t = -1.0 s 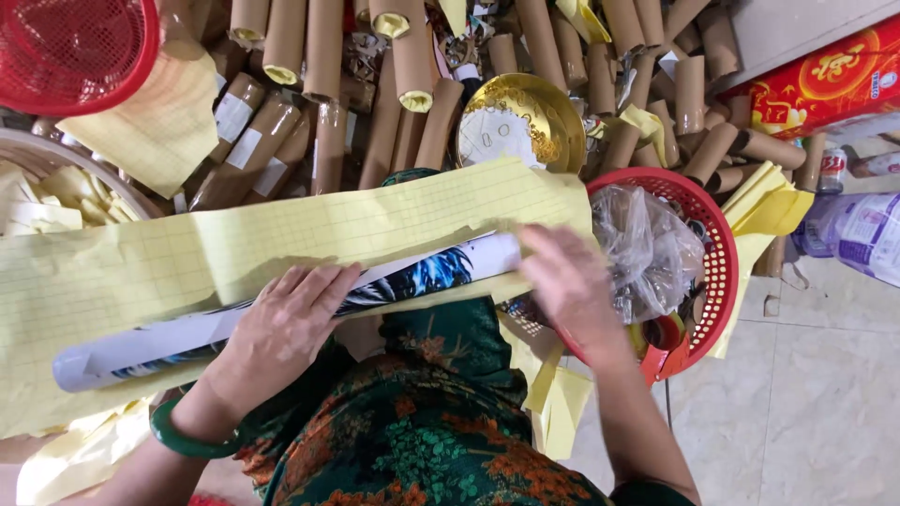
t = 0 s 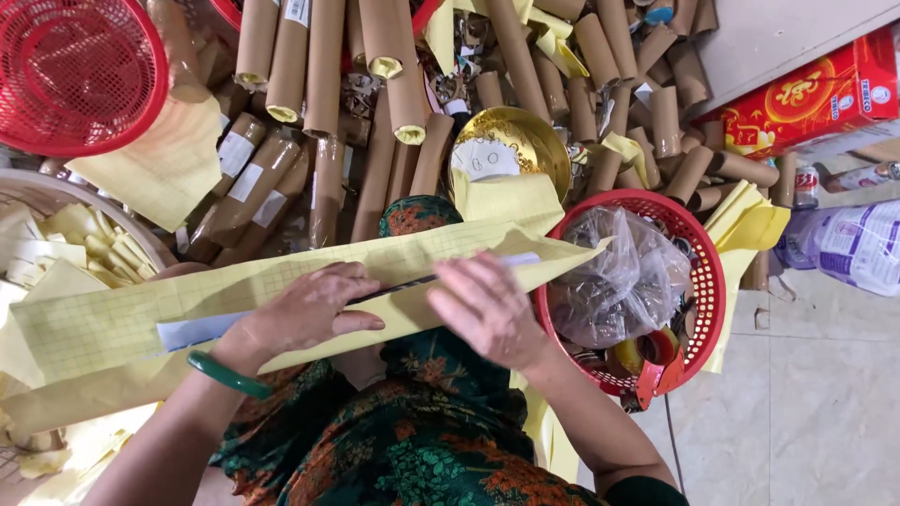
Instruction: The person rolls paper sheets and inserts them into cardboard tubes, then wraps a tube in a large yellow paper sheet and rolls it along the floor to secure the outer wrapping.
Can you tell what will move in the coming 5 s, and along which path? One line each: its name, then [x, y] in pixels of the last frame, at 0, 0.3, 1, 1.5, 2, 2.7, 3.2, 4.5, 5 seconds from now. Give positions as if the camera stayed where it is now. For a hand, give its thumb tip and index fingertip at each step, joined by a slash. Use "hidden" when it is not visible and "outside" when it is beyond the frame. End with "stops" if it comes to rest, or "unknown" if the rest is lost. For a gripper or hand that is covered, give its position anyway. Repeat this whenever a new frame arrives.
rolled white and blue printed poster: [346, 298] [352, 299] [365, 297] [351, 282] [328, 294] [343, 281] hidden hidden hidden
large yellow gridded paper sheet: [312, 302] [316, 308] [340, 312] [328, 293] [325, 300] [340, 287] [328, 292] [656, 345] [717, 344]
left hand: [379, 331]/[377, 284] [379, 333]/[371, 278] [379, 347]/[380, 271] [354, 307]/[363, 255] [343, 322]/[343, 270] [354, 322]/[360, 265] [292, 337]/[264, 274] [525, 322]/[553, 263] [578, 315]/[645, 259]
right hand: [429, 314]/[432, 294] [414, 334]/[400, 294] [405, 285]/[425, 275] [418, 289]/[402, 262] [449, 251]/[445, 235] [433, 307]/[421, 266] [414, 308]/[418, 253] [771, 378]/[816, 352] [759, 352]/[774, 317]

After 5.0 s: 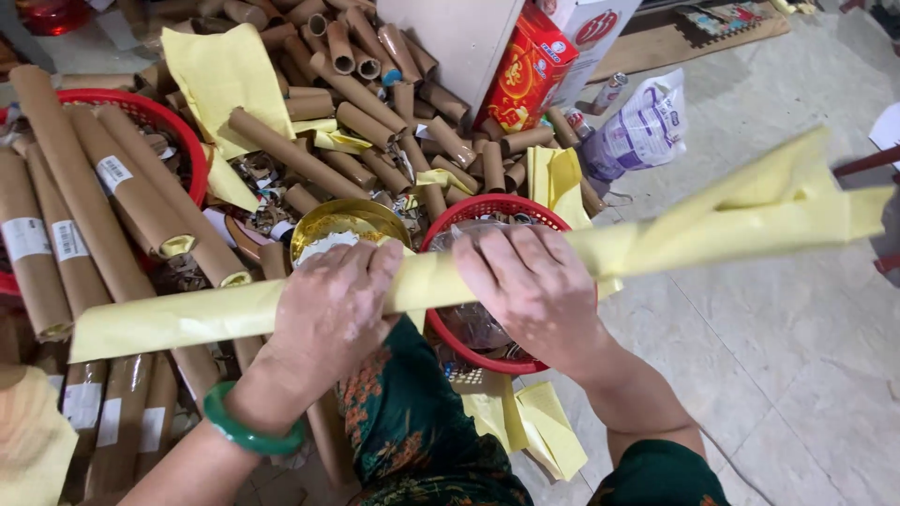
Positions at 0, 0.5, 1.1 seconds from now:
large yellow gridded paper sheet: [471, 271] [264, 255] [144, 308]
left hand: [387, 315]/[391, 244] [222, 312]/[189, 265] [140, 369]/[88, 335]
right hand: [483, 260]/[467, 231] [389, 222]/[345, 178] [291, 101]/[293, 101]

